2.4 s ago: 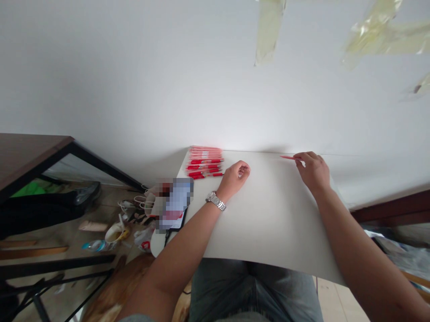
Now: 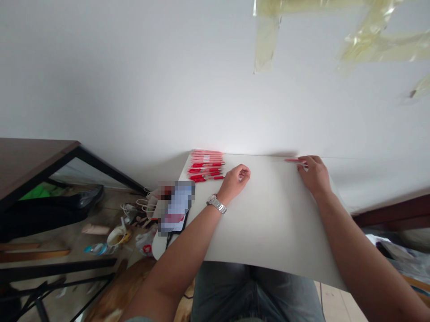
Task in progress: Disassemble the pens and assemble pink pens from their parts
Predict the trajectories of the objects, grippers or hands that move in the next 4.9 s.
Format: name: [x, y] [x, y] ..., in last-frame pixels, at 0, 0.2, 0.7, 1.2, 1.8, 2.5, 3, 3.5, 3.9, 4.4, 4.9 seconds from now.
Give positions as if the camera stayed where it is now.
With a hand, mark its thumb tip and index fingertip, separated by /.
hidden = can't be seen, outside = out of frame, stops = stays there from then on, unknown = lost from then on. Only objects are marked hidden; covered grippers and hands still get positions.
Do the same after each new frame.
left hand: [250, 174]/[250, 175] [250, 174]/[250, 175] [250, 174]/[249, 175] [250, 174]/[250, 174] [250, 174]/[250, 175] [251, 174]/[251, 175] [251, 174]/[252, 176] [251, 175]/[252, 176] [251, 175]/[253, 176] [252, 176]/[253, 177] [237, 165]/[239, 165]
right hand: [299, 165]/[297, 159] [299, 165]/[296, 159] [298, 165]/[294, 158] [297, 164]/[295, 156] [297, 163]/[296, 157] [271, 178]/[280, 183] stops

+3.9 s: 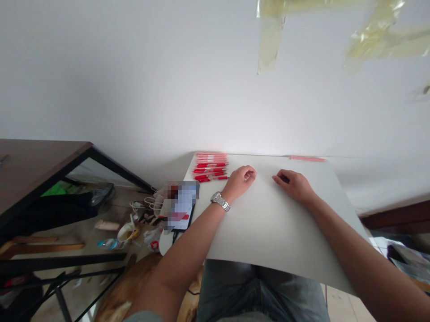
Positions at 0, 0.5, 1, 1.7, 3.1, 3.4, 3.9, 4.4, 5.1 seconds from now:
left hand: [255, 175]/[256, 176] [256, 175]/[257, 176] [241, 164]/[243, 164] [204, 154]/[205, 154] unknown
right hand: [274, 178]/[280, 183] [275, 177]/[281, 183] [276, 176]/[282, 182] [281, 173]/[287, 178] [312, 170]/[322, 174] [312, 170]/[321, 174] [312, 170]/[322, 174] [301, 170]/[303, 169] [297, 172]/[298, 171]

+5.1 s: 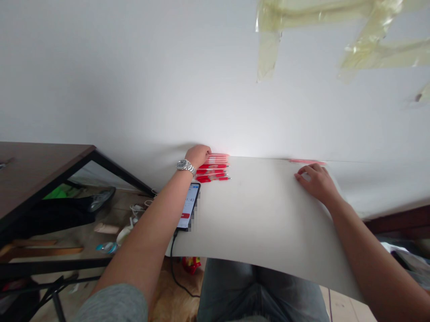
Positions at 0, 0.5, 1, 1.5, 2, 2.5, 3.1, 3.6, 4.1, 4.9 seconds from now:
pink pen with white refill: [216, 154] [216, 154] [223, 152] [256, 164] [263, 169] [266, 168] [277, 171] [266, 178] stops
left hand: [208, 155]/[212, 156] [208, 156]/[210, 156] [216, 156]/[216, 157] [258, 174]/[255, 174] [268, 179]/[264, 177] [270, 180]/[267, 178] [267, 176]/[264, 175] [257, 169]/[261, 168] [259, 170]/[263, 173] [257, 170]/[262, 174]
right hand: [297, 175]/[298, 174] [297, 175]/[298, 174] [297, 175]/[299, 174] [297, 174]/[299, 173] [297, 174]/[298, 173] [272, 174]/[269, 174] [275, 175]/[273, 181] [268, 183]/[267, 186] [271, 182]/[268, 190] [269, 181]/[269, 189]

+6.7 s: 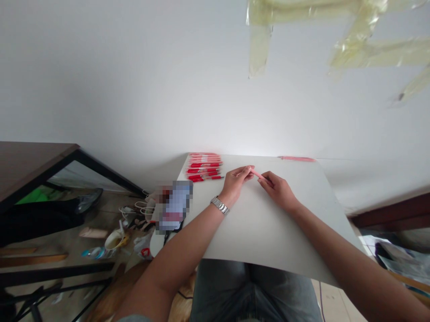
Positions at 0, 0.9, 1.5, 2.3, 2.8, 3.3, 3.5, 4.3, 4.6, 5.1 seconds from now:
pink pen with white refill: [259, 175] [259, 175] [260, 174] [260, 175] [261, 174] [261, 175] [263, 175] [266, 175] stops
left hand: [251, 168]/[253, 168] [254, 171]/[256, 171] [255, 171]/[254, 172] [255, 172]/[252, 172] [255, 172]/[254, 171] [252, 169]/[251, 170] [252, 169]/[251, 169] [247, 167]/[246, 165] [242, 164]/[241, 165] [245, 168]/[243, 162]
right hand: [260, 181]/[262, 183] [261, 181]/[263, 178] [262, 179]/[260, 177] [262, 180]/[261, 177] [262, 179]/[262, 175] [263, 179]/[262, 177] [263, 179]/[262, 178] [266, 177]/[265, 178] stops

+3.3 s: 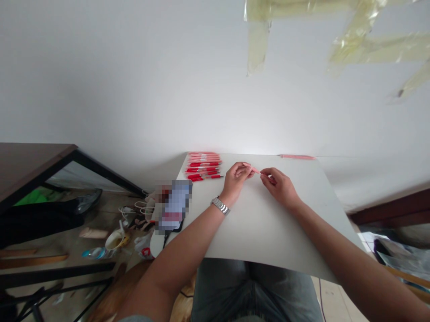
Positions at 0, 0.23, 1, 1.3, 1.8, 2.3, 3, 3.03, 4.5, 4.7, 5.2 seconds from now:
pink pen front barrel section: hidden hidden [246, 164] [242, 164] [239, 166] [240, 168] [242, 170] [242, 170] [246, 174] stops
left hand: [252, 167]/[251, 169] [252, 167]/[250, 168] [246, 166]/[245, 164] [242, 163]/[241, 163] [245, 167]/[243, 161] [244, 171]/[246, 167] [243, 174]/[246, 172] [243, 175]/[246, 172] [248, 178]/[250, 173] stops

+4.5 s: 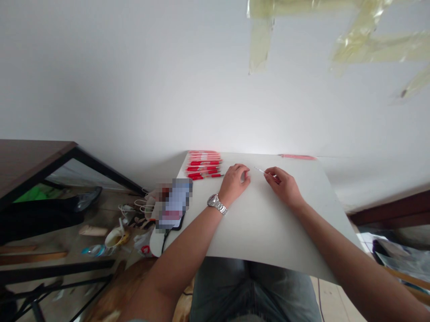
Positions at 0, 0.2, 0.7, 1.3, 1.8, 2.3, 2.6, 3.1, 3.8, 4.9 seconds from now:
left hand: [248, 177]/[251, 172] [248, 176]/[250, 172] [248, 175]/[250, 171] [252, 171]/[252, 168] [253, 173]/[254, 171] [247, 167]/[247, 170] [243, 166]/[243, 166] [240, 169]/[242, 169] [240, 172]/[240, 173] [248, 169]/[250, 169]

